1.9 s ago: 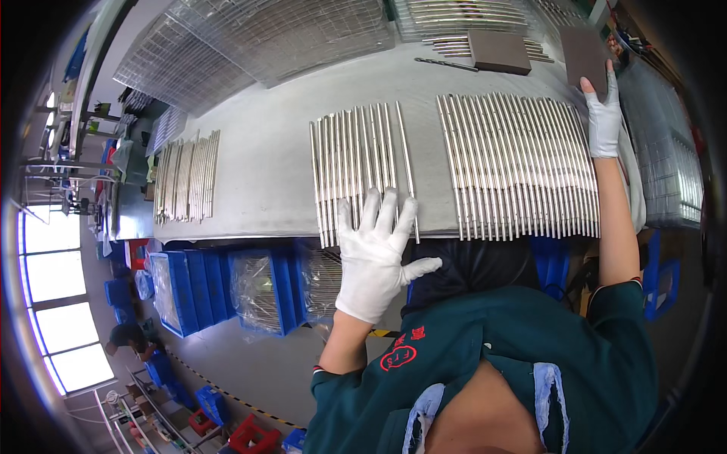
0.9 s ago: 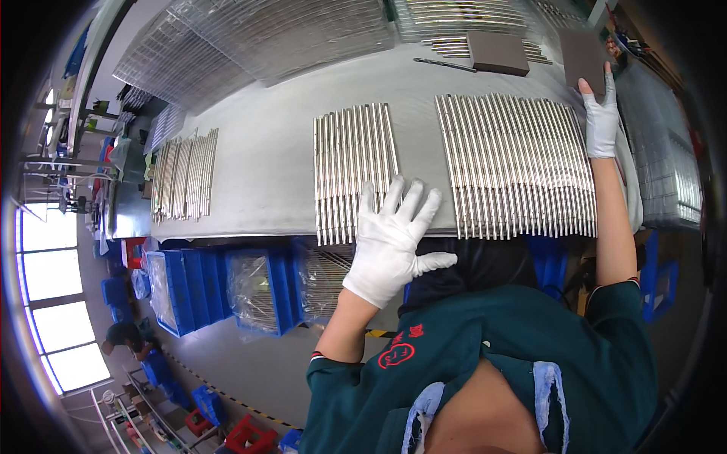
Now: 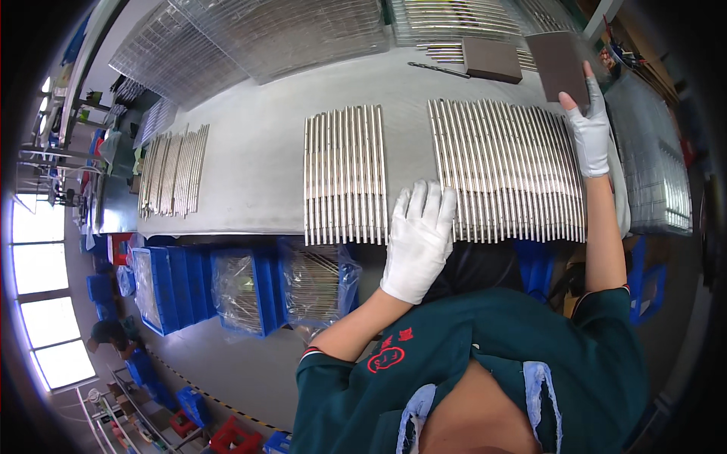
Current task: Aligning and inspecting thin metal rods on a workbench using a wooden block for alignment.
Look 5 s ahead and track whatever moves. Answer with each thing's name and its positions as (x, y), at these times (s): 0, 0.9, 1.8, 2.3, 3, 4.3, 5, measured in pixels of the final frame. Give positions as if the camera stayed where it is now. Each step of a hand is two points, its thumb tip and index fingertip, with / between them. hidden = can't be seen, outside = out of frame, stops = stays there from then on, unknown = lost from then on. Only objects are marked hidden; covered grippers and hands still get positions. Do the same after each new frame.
brown sanding block: (559, 66) (469, 131) (487, 132) (438, 135) (586, 65) (566, 64) (568, 66)
small bunch of metal rods: hidden hidden hidden hidden (444, 169) (434, 166) (399, 170)
left hand: (440, 231)/(450, 185) (449, 234)/(456, 186) (452, 232)/(459, 186) (451, 230)/(459, 187) (460, 250)/(457, 193) (461, 267)/(476, 208) (425, 261)/(399, 185)
right hand: (560, 92)/(581, 62) (499, 147)/(463, 118) (518, 147)/(489, 108) (478, 146)/(439, 116) (580, 81)/(602, 65) (567, 86)/(589, 68) (569, 85)/(591, 68)

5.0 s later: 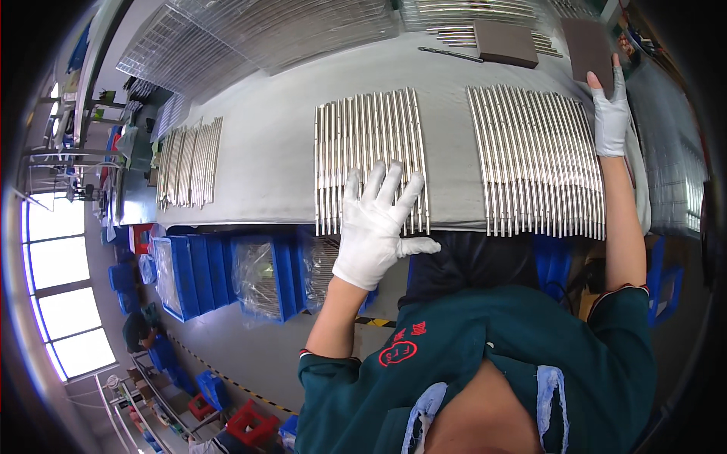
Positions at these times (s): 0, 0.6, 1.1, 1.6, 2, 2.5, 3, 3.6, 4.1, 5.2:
brown sanding block: (587, 51) (592, 52) (465, 103) (432, 129) (414, 128) (413, 134) (433, 129) (458, 122) (419, 128) (597, 54)
left hand: (439, 251)/(414, 172) (400, 231)/(412, 181) (422, 246)/(414, 197) (435, 243)/(425, 196) (440, 242)/(429, 195) (444, 241)/(433, 194) (441, 242)/(431, 194) (442, 241)/(428, 194) (441, 241)/(431, 196) (429, 242)/(423, 185)
right hand: (589, 71)/(611, 54) (592, 71)/(613, 54) (500, 129)/(476, 71) (462, 141)/(420, 105) (454, 139)/(412, 103) (453, 145)/(411, 107) (462, 144)/(421, 106) (493, 147)/(456, 94) (467, 140)/(418, 107) (597, 77)/(620, 62)

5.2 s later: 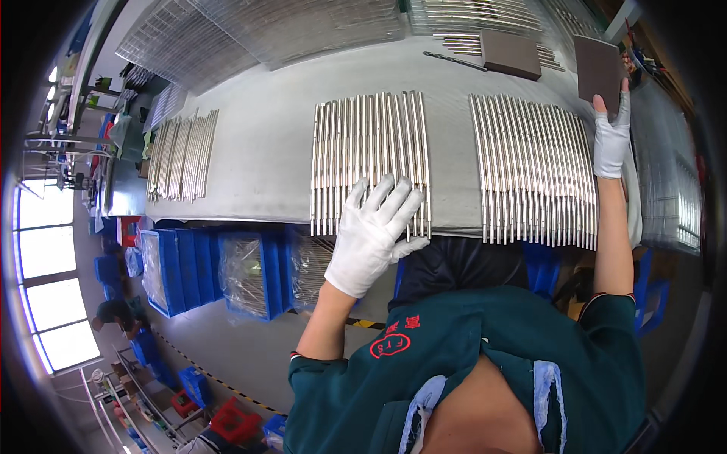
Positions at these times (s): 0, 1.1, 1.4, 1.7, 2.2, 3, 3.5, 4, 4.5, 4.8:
brown sanding block: (598, 70) (593, 73) (595, 71) (594, 71) (503, 64) (482, 60) (616, 69) (533, 72) (399, 129) (425, 127)
batch of metal rods: (370, 162) (368, 162) (368, 161) (372, 162) (379, 160) (404, 161) (405, 161) (407, 160) (414, 160) (413, 162)
left hand: (422, 247)/(418, 190) (435, 253)/(423, 181) (428, 258)/(409, 187) (371, 193)/(327, 150) (371, 156)/(324, 135) (407, 246)/(367, 175) (407, 242)/(373, 169) (403, 214)/(375, 162) (406, 201)/(387, 156) (410, 200)/(392, 156)
right hand: (596, 93)/(620, 79) (592, 94)/(617, 78) (594, 94)/(616, 79) (595, 94)/(617, 79) (545, 90)/(513, 68) (515, 80)/(491, 59) (614, 82)/(630, 74) (551, 106)/(559, 58) (441, 142)/(399, 111) (458, 142)/(418, 109)

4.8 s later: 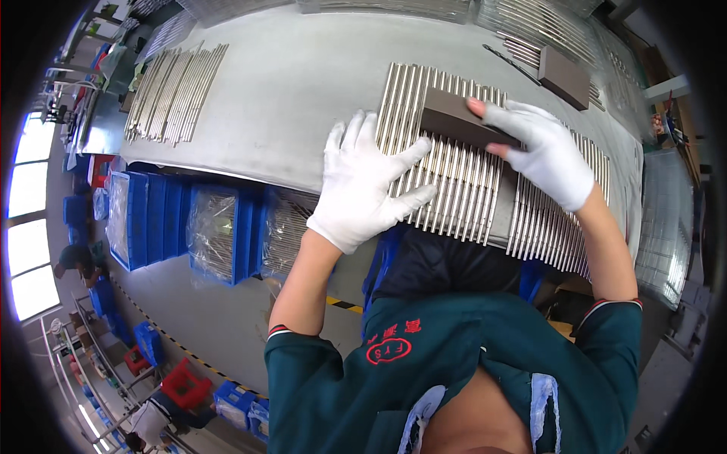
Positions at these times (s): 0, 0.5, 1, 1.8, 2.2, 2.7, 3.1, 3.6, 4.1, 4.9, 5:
brown sanding block: (466, 120) (416, 99) (476, 106) (426, 99) (541, 88) (638, 128) (636, 128) (632, 126) stops
batch of metal rods: (441, 152) (444, 151) (439, 148) (448, 151) (446, 149) (437, 150) (426, 151) (369, 131) (360, 129) (345, 126) (345, 126)
left hand: (429, 191)/(420, 139) (433, 188)/(428, 137) (400, 236)/(391, 153) (408, 227)/(403, 150) (411, 230)/(405, 151) (433, 247)/(424, 164) (419, 243)/(422, 172) (397, 226)/(383, 159) unknown
right hand: (493, 145)/(467, 101) (453, 117)/(421, 74) (502, 136)/(488, 79) (453, 116)/(418, 75) (558, 125)/(564, 76) (635, 144)/(654, 141) (631, 145)/(653, 141) (628, 143)/(647, 137) stops

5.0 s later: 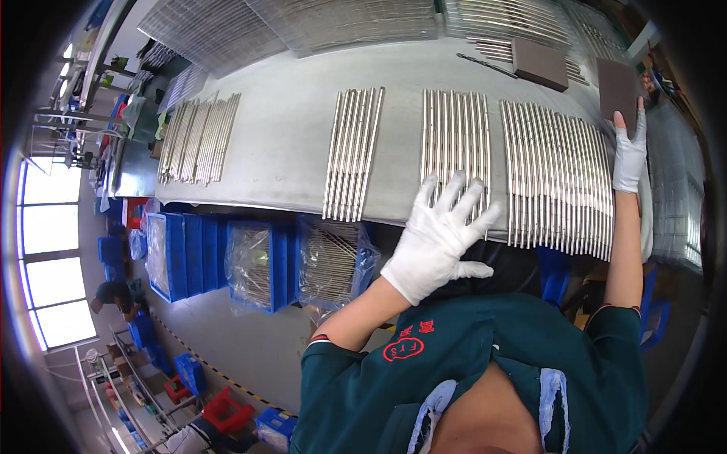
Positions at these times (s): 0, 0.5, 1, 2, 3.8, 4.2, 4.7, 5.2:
brown sanding block: (618, 92) (616, 92) (615, 92) (619, 94) (522, 142) (521, 142) (578, 172) (529, 160)
bunch of metal rods: (456, 161) (438, 160) (430, 159) (417, 155) hidden hidden hidden hidden
left hand: (485, 272)/(492, 201) (469, 265)/(477, 199) (461, 258)/(464, 191) (441, 246)/(428, 180) (519, 255)/(518, 185) (520, 253)/(520, 187) (519, 252)/(517, 196) (514, 250)/(516, 197)
right hand: (617, 110)/(637, 98) (615, 111)/(635, 97) (615, 110)/(635, 96) (617, 113)/(639, 100) (546, 160)/(526, 122) (549, 156)/(528, 120) (593, 191)/(583, 151) (560, 182)/(544, 145)

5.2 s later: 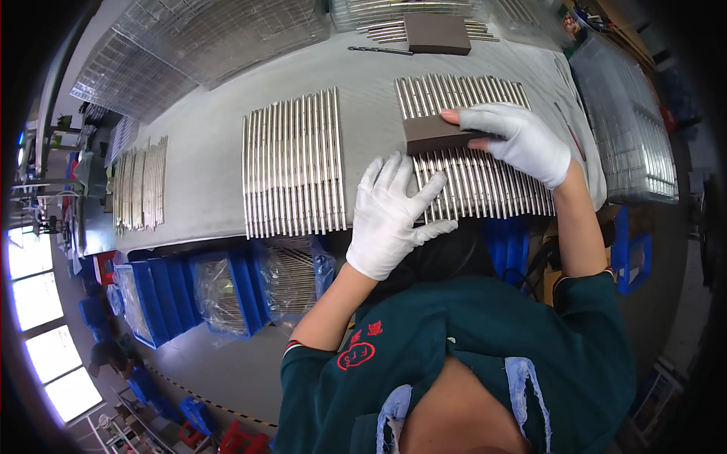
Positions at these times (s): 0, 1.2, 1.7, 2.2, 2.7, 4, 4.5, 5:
brown sanding block: (443, 133) (497, 152) (556, 77) (528, 30) (514, 34) stops
large batch of metal rods: (475, 150) (475, 147) (478, 147) (477, 146) (490, 145) stops
small bunch of metal rods: hidden hidden hidden (414, 146) (399, 150) (383, 153) (359, 155) (354, 154)
left hand: (450, 227)/(438, 173) (423, 225)/(436, 181) (431, 227)/(437, 180) (457, 246)/(468, 180) (421, 250)/(424, 186) (404, 256)/(398, 191) (413, 249)/(404, 181) (390, 247)/(376, 174)
right hand: (484, 146)/(454, 112) (516, 167)/(493, 135) (562, 105)/(575, 65) (535, 51)/(560, 31) (523, 56)/(545, 33) (524, 55)/(544, 32) stops

